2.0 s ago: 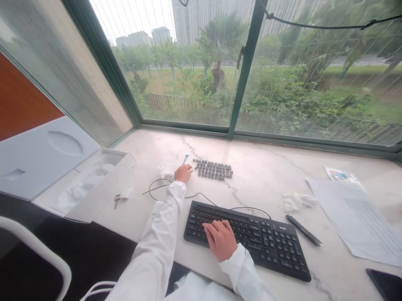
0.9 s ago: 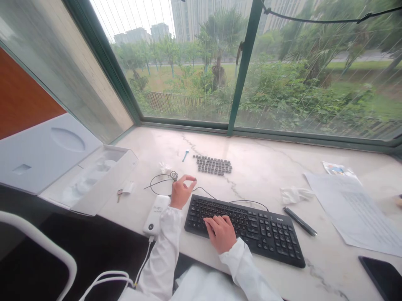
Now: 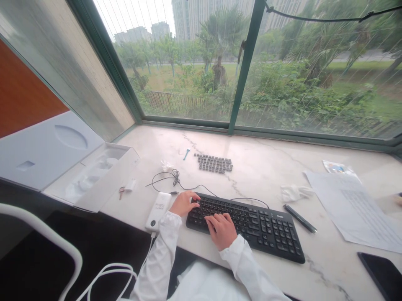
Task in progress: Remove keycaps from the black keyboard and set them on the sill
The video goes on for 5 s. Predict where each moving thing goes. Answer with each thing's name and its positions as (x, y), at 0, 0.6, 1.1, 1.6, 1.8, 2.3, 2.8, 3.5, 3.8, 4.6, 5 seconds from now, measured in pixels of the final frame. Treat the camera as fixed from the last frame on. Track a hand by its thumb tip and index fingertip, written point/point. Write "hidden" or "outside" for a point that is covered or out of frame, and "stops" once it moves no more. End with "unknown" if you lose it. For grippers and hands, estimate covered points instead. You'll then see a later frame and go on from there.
right hand: (210, 220)/(206, 220) (209, 219)/(205, 219) (209, 218)/(206, 219) (210, 219)/(206, 219) (210, 219)/(206, 220) (210, 219)/(207, 219) (210, 217)/(208, 219) (210, 216)/(208, 219) (208, 216)/(206, 219) (205, 208)/(201, 201) (204, 208)/(200, 201)

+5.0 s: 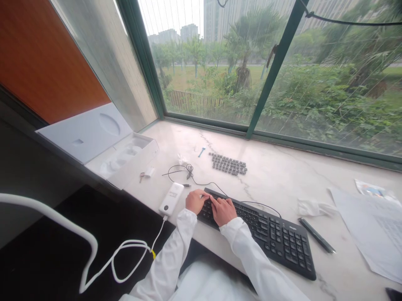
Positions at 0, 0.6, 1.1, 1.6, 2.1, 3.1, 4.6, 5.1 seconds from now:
right hand: (214, 203)/(210, 196) (214, 204)/(209, 196) (213, 205)/(209, 195) (215, 205)/(213, 197) (219, 206)/(215, 200) stops

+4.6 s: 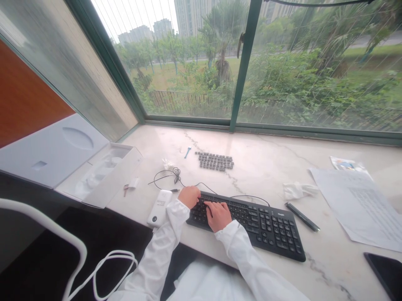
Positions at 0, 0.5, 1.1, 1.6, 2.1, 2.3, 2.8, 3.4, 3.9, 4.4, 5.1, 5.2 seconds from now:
left hand: (197, 199)/(199, 199) (197, 198)/(199, 198) (197, 199)/(199, 198) (197, 198)/(200, 198) (197, 199)/(199, 199) (198, 198)/(200, 197) (197, 199)/(194, 195) (199, 198)/(194, 196) (192, 195)/(189, 197) (193, 167)/(191, 165) (196, 152)/(195, 152) (195, 152)/(195, 151)
right hand: (209, 207)/(205, 203) (209, 208)/(205, 204) (209, 208)/(205, 204) (209, 208)/(204, 204) (210, 208)/(205, 203) (207, 208)/(203, 202) (204, 208)/(200, 197) (204, 208)/(199, 197) (199, 205)/(198, 199) (203, 210)/(199, 201) (219, 214)/(213, 209) (220, 212)/(214, 208)

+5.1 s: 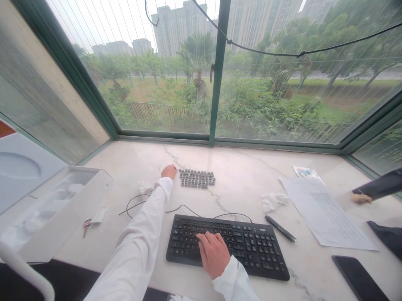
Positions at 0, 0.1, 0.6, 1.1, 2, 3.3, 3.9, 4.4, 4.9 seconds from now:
small dark keycap: (176, 171) (176, 170) (181, 220) (182, 220) (182, 219) (183, 219) (182, 219) (182, 219) hidden
left hand: (176, 171)/(176, 170) (176, 170)/(175, 170) (181, 222)/(181, 219) stops
right hand: (204, 242)/(197, 237) (204, 240)/(198, 236) (196, 234)/(191, 231) (193, 240)/(189, 237) stops

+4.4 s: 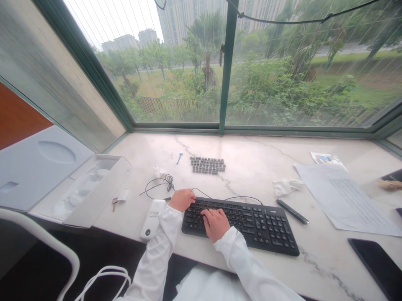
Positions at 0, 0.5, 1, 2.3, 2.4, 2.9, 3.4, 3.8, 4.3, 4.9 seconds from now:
left hand: (194, 201)/(195, 200) (194, 200)/(194, 201) (194, 201)/(194, 201) (193, 198)/(195, 199) (193, 198)/(195, 199) (193, 200)/(193, 200) (189, 198)/(190, 198) (184, 196)/(184, 194) (187, 167)/(187, 166) (190, 158)/(190, 157)
right hand: (207, 216)/(202, 215) (207, 216)/(203, 216) (207, 216)/(203, 216) (200, 208)/(196, 200) (200, 208)/(195, 201) (200, 209)/(196, 200) (202, 208)/(198, 201) (196, 209)/(194, 201) (202, 210)/(196, 203) (213, 210)/(208, 207)

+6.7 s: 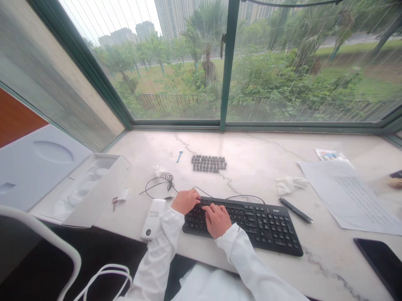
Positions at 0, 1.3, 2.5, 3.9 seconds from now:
right hand: (208, 213)/(203, 209) (208, 211)/(203, 208) (208, 211)/(203, 208) (204, 207)/(200, 200)

